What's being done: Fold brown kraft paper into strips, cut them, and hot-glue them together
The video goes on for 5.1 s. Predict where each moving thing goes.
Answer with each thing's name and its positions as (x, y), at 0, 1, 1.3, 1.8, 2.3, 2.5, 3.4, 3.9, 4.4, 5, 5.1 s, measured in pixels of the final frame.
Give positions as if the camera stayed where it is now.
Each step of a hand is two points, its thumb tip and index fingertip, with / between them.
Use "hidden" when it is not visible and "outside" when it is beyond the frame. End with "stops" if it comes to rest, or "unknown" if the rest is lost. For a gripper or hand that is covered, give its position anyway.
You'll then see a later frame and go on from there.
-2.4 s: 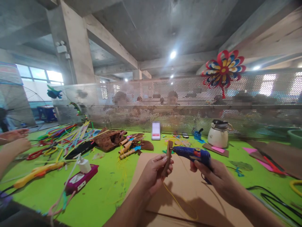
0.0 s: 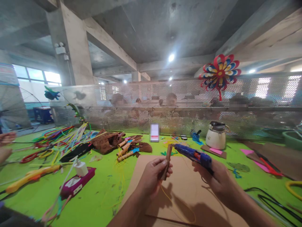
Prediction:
blue hot glue gun: (196, 156) (195, 156) (197, 154) (196, 156) (194, 159) (194, 160) (194, 162) (195, 161) (196, 160) (205, 154) (204, 153)
right hand: (195, 164)/(193, 165) (196, 164)/(195, 168) (198, 162)/(198, 169) (197, 164)/(194, 167) (196, 167)/(194, 170) (195, 168)/(193, 172) (197, 171)/(196, 177) (198, 170)/(199, 180) (198, 168)/(202, 180) (204, 162)/(203, 173) (205, 160)/(202, 169)

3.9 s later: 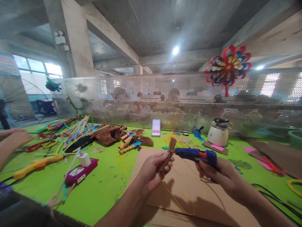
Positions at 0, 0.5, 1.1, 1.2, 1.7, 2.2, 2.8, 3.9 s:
blue hot glue gun: (198, 156) (199, 155) (209, 149) (208, 148) (188, 163) (188, 165) (188, 168) (188, 168)
folded brown paper bundle: (168, 155) (169, 155) (168, 155) (168, 155) (168, 157) (178, 162) (183, 166) (182, 170)
thin yellow string: (180, 203) (180, 203) (180, 201) (177, 197) (169, 190) (183, 202) (180, 200) (192, 197)
left hand: (169, 156)/(172, 155) (169, 156)/(173, 155) (169, 156)/(172, 155) (169, 156)/(171, 155) (172, 155)/(172, 158) (182, 164)/(179, 169) (187, 168)/(182, 176) (187, 170)/(184, 177)
right hand: (201, 164)/(202, 174) (202, 163)/(204, 175) (208, 157)/(206, 168) (209, 155)/(205, 163) (193, 168)/(189, 162) (177, 163)/(180, 146) (187, 156)/(188, 145) (185, 160)/(184, 149)

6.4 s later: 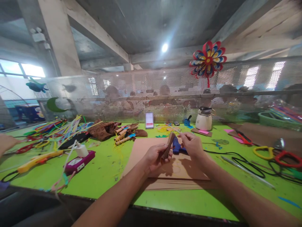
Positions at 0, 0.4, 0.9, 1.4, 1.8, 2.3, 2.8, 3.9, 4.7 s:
folded brown paper bundle: (168, 146) (167, 146) (165, 145) (163, 145) (163, 145) (163, 145) (162, 144) (173, 151) (171, 150)
left hand: (168, 146)/(172, 149) (169, 146)/(171, 149) (167, 144)/(168, 148) (166, 144)/(167, 147) (166, 144)/(167, 147) (166, 144)/(166, 147) (166, 144)/(167, 147) (177, 156)/(175, 159) (171, 147)/(183, 152)
right hand: (180, 133)/(178, 137) (178, 134)/(177, 140) (173, 140)/(175, 143) (171, 141)/(175, 146) (175, 137)/(174, 143) (174, 136)/(176, 144) (172, 146)/(175, 153) (177, 139)/(173, 136) (177, 136)/(173, 136)

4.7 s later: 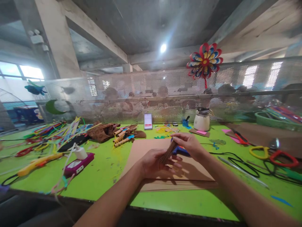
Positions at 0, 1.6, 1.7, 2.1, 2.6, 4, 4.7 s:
folded brown paper bundle: (168, 152) (167, 158) (167, 155) (163, 150) (163, 151) (161, 140) (158, 148)
left hand: (168, 149)/(179, 154) (174, 157)/(174, 161) (173, 155)/(173, 159) (169, 150)/(171, 151) (169, 149)/(171, 152) (162, 140)/(166, 143) (162, 145)/(164, 148)
right hand: (174, 139)/(170, 137) (170, 142)/(167, 141) (172, 138)/(170, 140) (166, 146)/(170, 152) (168, 147)/(171, 153) (165, 144)/(167, 148) (158, 150)/(161, 156)

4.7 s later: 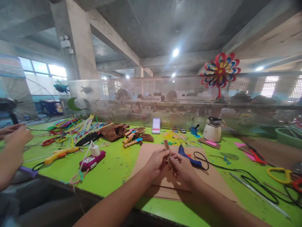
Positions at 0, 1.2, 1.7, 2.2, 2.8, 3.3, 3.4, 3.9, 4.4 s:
folded brown paper bundle: (168, 154) hidden hidden (139, 130) (150, 137) (148, 142) (148, 142) (151, 144) (146, 141)
thin yellow string: hidden hidden hidden (162, 176) (169, 127) (168, 129) (169, 160) (160, 165) (171, 184)
right hand: (168, 156)/(170, 162) (182, 139)/(184, 139) unknown

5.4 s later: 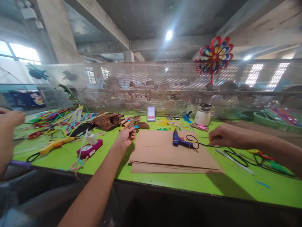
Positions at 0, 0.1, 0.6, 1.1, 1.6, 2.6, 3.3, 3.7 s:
folded brown paper bundle: (131, 129) (131, 128) (125, 134) (118, 131) (169, 143) (166, 128) (141, 126) (144, 132)
thin yellow string: (189, 143) (189, 143) (188, 142) (190, 143) (200, 161) (176, 145) (172, 122) (182, 130)
left hand: (135, 129)/(135, 128) (133, 130)/(134, 129) (129, 135)/(127, 135) (124, 131)/(122, 132) (173, 145)/(173, 144) (171, 129)/(171, 128) (144, 125)/(144, 125) (147, 131)/(148, 130)
right hand: (209, 143)/(215, 147) (209, 142)/(215, 146) (211, 146)/(215, 149) (212, 153)/(215, 158) (209, 165)/(209, 170) (181, 139)/(178, 132) unknown

